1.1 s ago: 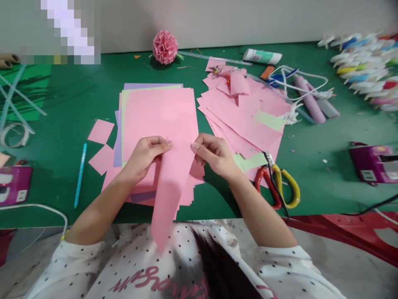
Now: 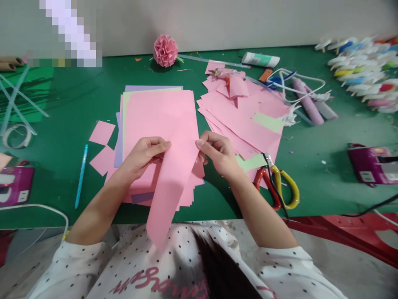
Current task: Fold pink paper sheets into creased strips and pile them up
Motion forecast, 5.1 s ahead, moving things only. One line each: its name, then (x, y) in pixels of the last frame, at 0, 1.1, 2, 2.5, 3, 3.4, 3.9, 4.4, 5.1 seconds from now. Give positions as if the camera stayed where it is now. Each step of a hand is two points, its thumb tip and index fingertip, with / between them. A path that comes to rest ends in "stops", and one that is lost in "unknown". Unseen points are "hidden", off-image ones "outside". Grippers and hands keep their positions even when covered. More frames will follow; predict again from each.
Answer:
folded pink paper sheet: (173, 174) (173, 167) (176, 164) (174, 162) (178, 157) (179, 154) (178, 150) (182, 145) (181, 141)
left hand: (174, 144)/(166, 152) (174, 141)/(165, 144) (177, 146)/(168, 152) (176, 144)/(165, 150) (176, 142)/(170, 151) (176, 144)/(167, 150) stops
right hand: (195, 140)/(202, 152) (188, 148)/(193, 155) (190, 144)/(197, 152) (189, 146)/(192, 153) (190, 143)/(197, 152) (190, 142)/(193, 149) (189, 146)/(193, 153) (193, 140)/(196, 147) (190, 142)/(194, 147)

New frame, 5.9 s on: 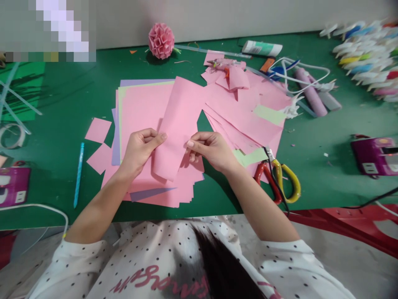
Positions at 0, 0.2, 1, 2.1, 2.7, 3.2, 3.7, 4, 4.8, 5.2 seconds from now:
folded pink paper sheet: (178, 130) (178, 131) (180, 124) (178, 123) (179, 126) (175, 123) (177, 126) (180, 127) (199, 106) (200, 102)
left hand: (169, 137)/(161, 143) (170, 137)/(162, 144) (171, 139)/(162, 145) (173, 141)/(159, 148) (172, 140)/(163, 150) (174, 141)/(165, 149) (170, 137)/(159, 146) (173, 141)/(161, 150) (175, 140)/(166, 146) (175, 140)/(169, 141)
right hand: (185, 144)/(186, 148) (180, 149)/(189, 153) (182, 141)/(187, 147) (182, 141)/(184, 147) (186, 135)/(191, 143) (185, 138)/(190, 149) (179, 149)/(189, 156) (187, 134)/(190, 141) (180, 139)/(186, 137) (181, 141)/(187, 134)

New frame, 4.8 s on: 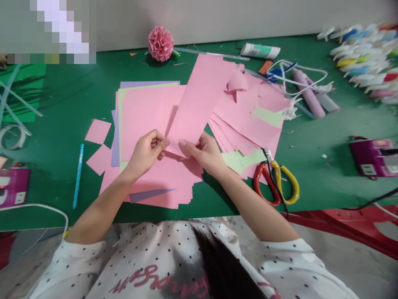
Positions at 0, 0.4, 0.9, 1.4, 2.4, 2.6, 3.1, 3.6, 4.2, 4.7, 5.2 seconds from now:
folded pink paper sheet: (198, 108) (199, 104) (192, 108) (187, 114) (178, 125) (176, 127) (176, 130) (175, 135) (176, 143) (174, 149) (174, 153)
left hand: (174, 141)/(166, 147) (174, 142)/(169, 142) (173, 143)/(167, 144) (175, 142)/(168, 146) (173, 138)/(163, 143) stops
right hand: (179, 141)/(186, 139) (180, 142)/(186, 136) (178, 147)/(180, 138) (184, 136)/(192, 149) (183, 136)/(199, 151) (183, 137)/(199, 152) (183, 137)/(195, 152) (183, 136)/(196, 152) (183, 137)/(193, 151) (183, 137)/(195, 151) (183, 137)/(196, 152)

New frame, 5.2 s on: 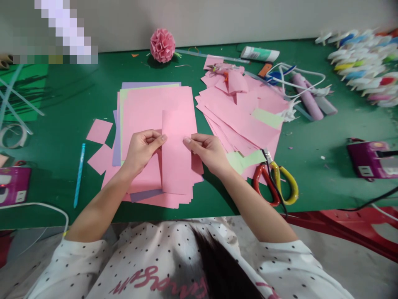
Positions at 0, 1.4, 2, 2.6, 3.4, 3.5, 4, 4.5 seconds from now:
folded pink paper sheet: (175, 153) (174, 166) (174, 170) (173, 172) (175, 172) (176, 175) (172, 189) (171, 191)
left hand: (172, 137)/(165, 143) (172, 137)/(164, 141) (170, 135)/(164, 138) (168, 134)/(163, 140) (173, 139)/(167, 143) (174, 141)/(167, 145) (179, 152)/(178, 155) (173, 153)/(171, 159)
right hand: (184, 137)/(197, 152) (183, 138)/(196, 152) (182, 138)/(194, 153) (182, 138)/(195, 153) (185, 136)/(183, 144) (184, 136)/(182, 142) (179, 148)/(181, 150) (177, 151)/(178, 151)

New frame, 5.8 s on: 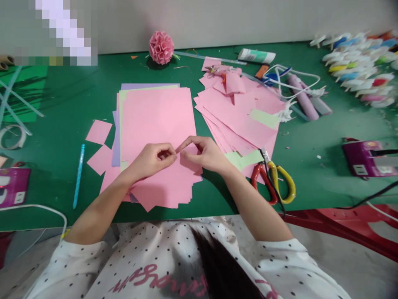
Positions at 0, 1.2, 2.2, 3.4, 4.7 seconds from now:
folded pink paper sheet: (162, 177) (164, 179) (188, 149) (166, 153) (159, 143)
left hand: (177, 157)/(174, 163) (176, 154)/(175, 155) (159, 155)/(157, 156) (170, 144)/(171, 146) (158, 136)/(160, 140)
right hand: (184, 154)/(180, 152) (180, 146)/(183, 150) (222, 116)/(220, 120) (185, 142)/(182, 143) (207, 128)/(204, 128)

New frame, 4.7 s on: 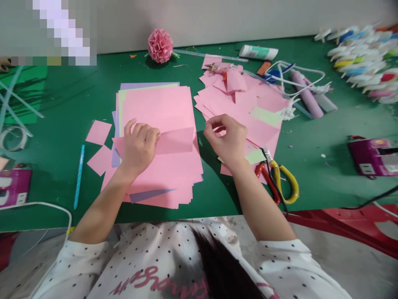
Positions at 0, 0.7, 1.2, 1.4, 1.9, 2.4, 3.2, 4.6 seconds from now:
folded pink paper sheet: (159, 143) (166, 148) (183, 141) (184, 127) (169, 135) (165, 143) (169, 131) (161, 131)
left hand: (157, 136)/(159, 140) (167, 146)/(169, 148) (148, 138)/(150, 140) (132, 129)/(135, 131) (167, 142)/(160, 147) (171, 149)/(168, 145) (153, 140)/(154, 141) (167, 147)/(161, 131)
right hand: (208, 127)/(205, 127) (180, 142)/(175, 148) (207, 130)/(199, 136) (210, 125)/(208, 127) (183, 139)/(181, 132) (166, 168)/(168, 133) (185, 145)/(180, 146) (181, 144)/(179, 133)

